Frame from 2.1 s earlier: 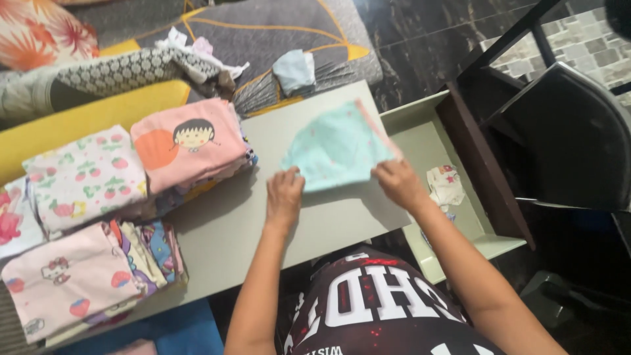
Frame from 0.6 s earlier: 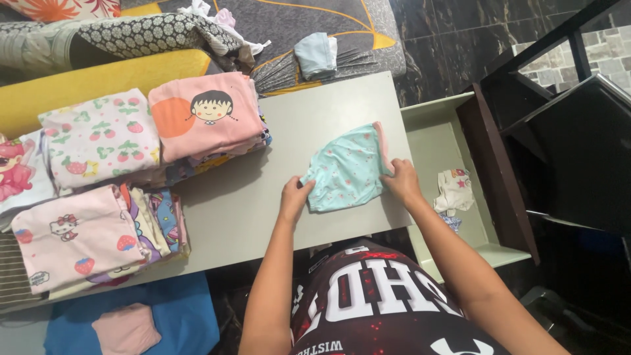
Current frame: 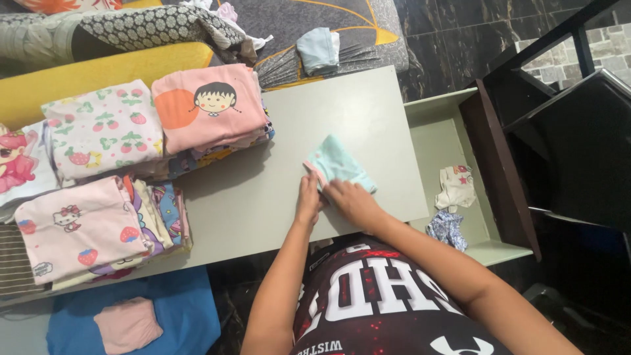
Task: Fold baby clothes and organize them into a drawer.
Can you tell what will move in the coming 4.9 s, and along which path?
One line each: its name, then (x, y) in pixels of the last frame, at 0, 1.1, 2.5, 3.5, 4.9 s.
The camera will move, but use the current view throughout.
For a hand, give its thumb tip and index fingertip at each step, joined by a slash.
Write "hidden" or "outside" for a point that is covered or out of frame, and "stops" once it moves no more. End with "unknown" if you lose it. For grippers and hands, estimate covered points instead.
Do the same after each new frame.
mint green baby garment with pink trim: (338, 166) (331, 180) (319, 197) (235, 249) (26, 153)
left hand: (317, 173)/(319, 177) (305, 178)/(286, 164) (310, 200)/(271, 192) (193, 273)/(192, 247) outside
right hand: (337, 204)/(327, 188) (353, 228)/(335, 213) (336, 204)/(341, 155) (253, 241)/(246, 229) (48, 151)/(48, 104)

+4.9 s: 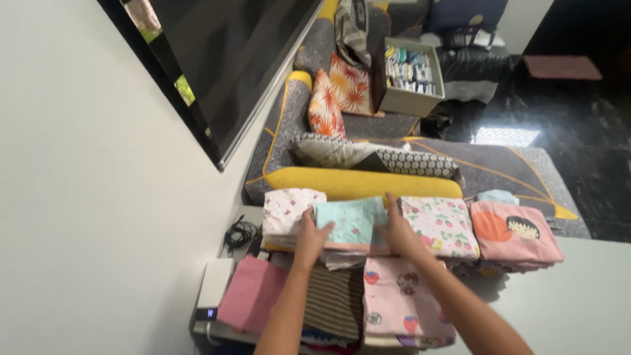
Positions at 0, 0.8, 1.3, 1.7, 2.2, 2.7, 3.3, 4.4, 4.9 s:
left hand: (332, 221)/(319, 210) (411, 280)/(417, 240) outside outside outside outside outside (511, 340)/(499, 338) (509, 346)/(504, 331)
right hand: (378, 227)/(389, 197) (425, 279)/(427, 251) outside outside outside outside outside outside (570, 341)/(582, 312)

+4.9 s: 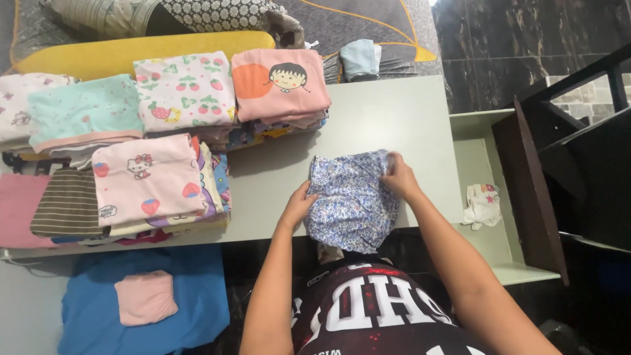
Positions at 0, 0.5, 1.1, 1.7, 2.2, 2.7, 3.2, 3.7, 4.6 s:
blue floral baby garment: (352, 200) (349, 187) (338, 187) (334, 197) (338, 200) (335, 203) (335, 199) (332, 202) (355, 186)
left hand: (319, 195)/(320, 183) (310, 182)/(313, 174) (295, 183)/(291, 182) (294, 190)/(299, 182) (310, 202)/(284, 193) (314, 198)/(305, 210) (313, 208)/(311, 214) (322, 198)/(319, 191) (350, 218)/(343, 210)
right hand: (381, 177)/(396, 149) (389, 158)/(388, 130) (373, 210)/(369, 195) (341, 227)/(341, 215) (367, 193)/(377, 166) (334, 194)/(319, 179) (332, 201)/(338, 173) (341, 188)/(346, 178) (376, 196)/(373, 185)

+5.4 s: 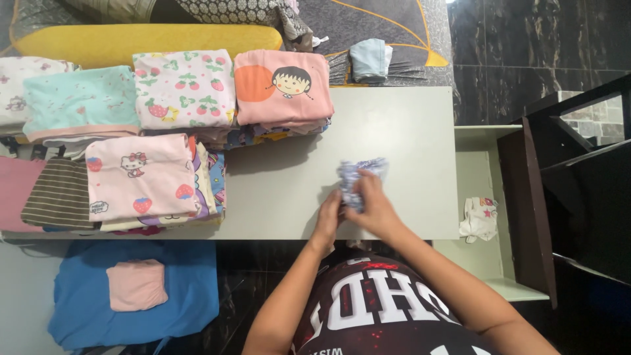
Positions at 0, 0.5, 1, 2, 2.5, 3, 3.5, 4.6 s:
blue floral baby garment: (361, 182) (339, 193) (337, 189) (286, 256) (195, 311) (158, 305) (158, 283) (160, 280)
left hand: (340, 194)/(348, 195) (324, 194)/(316, 192) (336, 199)/(334, 179) (270, 262)/(271, 251) (162, 336)/(169, 318) (125, 329)/(130, 313) (125, 298)/(137, 286) (135, 299)/(139, 290)
right hand: (351, 208)/(360, 187) (346, 206)/(348, 180) (333, 219)/(327, 187) (279, 244)/(280, 241) (186, 291)/(187, 289) (146, 293)/(147, 285) (145, 264)/(146, 262) (154, 267)/(155, 256)

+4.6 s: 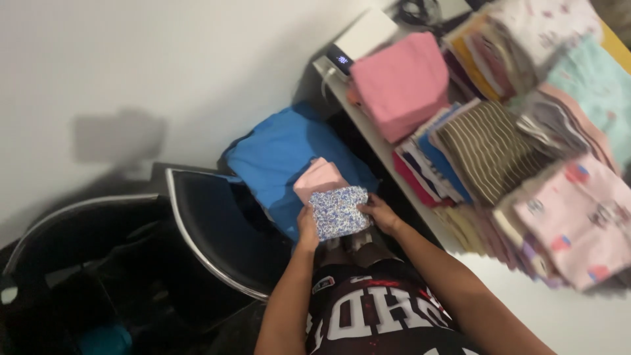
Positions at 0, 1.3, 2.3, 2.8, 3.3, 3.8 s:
blue floral baby garment: (339, 212) (328, 176) stops
left hand: (311, 204)/(318, 199) (335, 220)/(337, 200) outside outside outside outside
right hand: (357, 206)/(357, 194) (369, 214)/(370, 195) outside outside outside outside

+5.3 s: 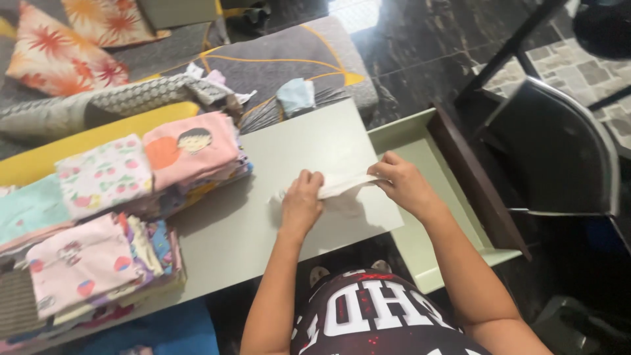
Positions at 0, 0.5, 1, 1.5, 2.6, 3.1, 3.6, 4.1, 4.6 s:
white baby shirt with star print: (340, 189) (317, 208) (354, 206) (339, 222) (300, 209) (310, 236) (310, 234) (297, 241) (284, 259)
left hand: (318, 197)/(321, 184) (322, 213)/(318, 188) (341, 229)/(332, 189) (296, 257)/(303, 250) (259, 242)/(247, 239) (266, 268)/(264, 261) (252, 271)/(252, 264) (254, 240)/(253, 243) (232, 275)/(225, 283)
right hand: (374, 183)/(370, 172) (336, 183)/(328, 179) (360, 187)/(350, 181) (361, 159)/(355, 156) (362, 218)/(357, 197) (258, 249)/(234, 261) (261, 253)/(263, 247) (326, 199)/(307, 194) (313, 206)/(305, 209)

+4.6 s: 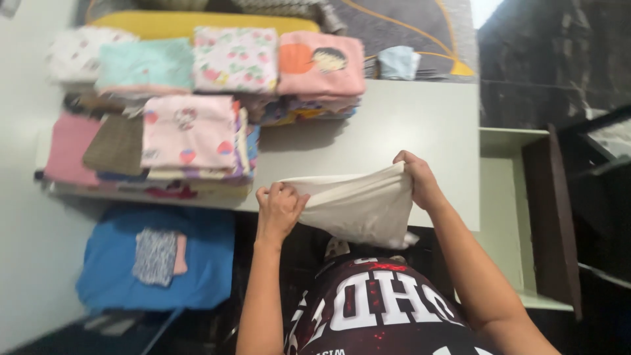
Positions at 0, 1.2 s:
white baby shirt with star print: (357, 205) (391, 170)
left hand: (307, 198)/(296, 202) (433, 175)/(449, 146)
right hand: (403, 169)/(394, 168) (459, 220)/(458, 232)

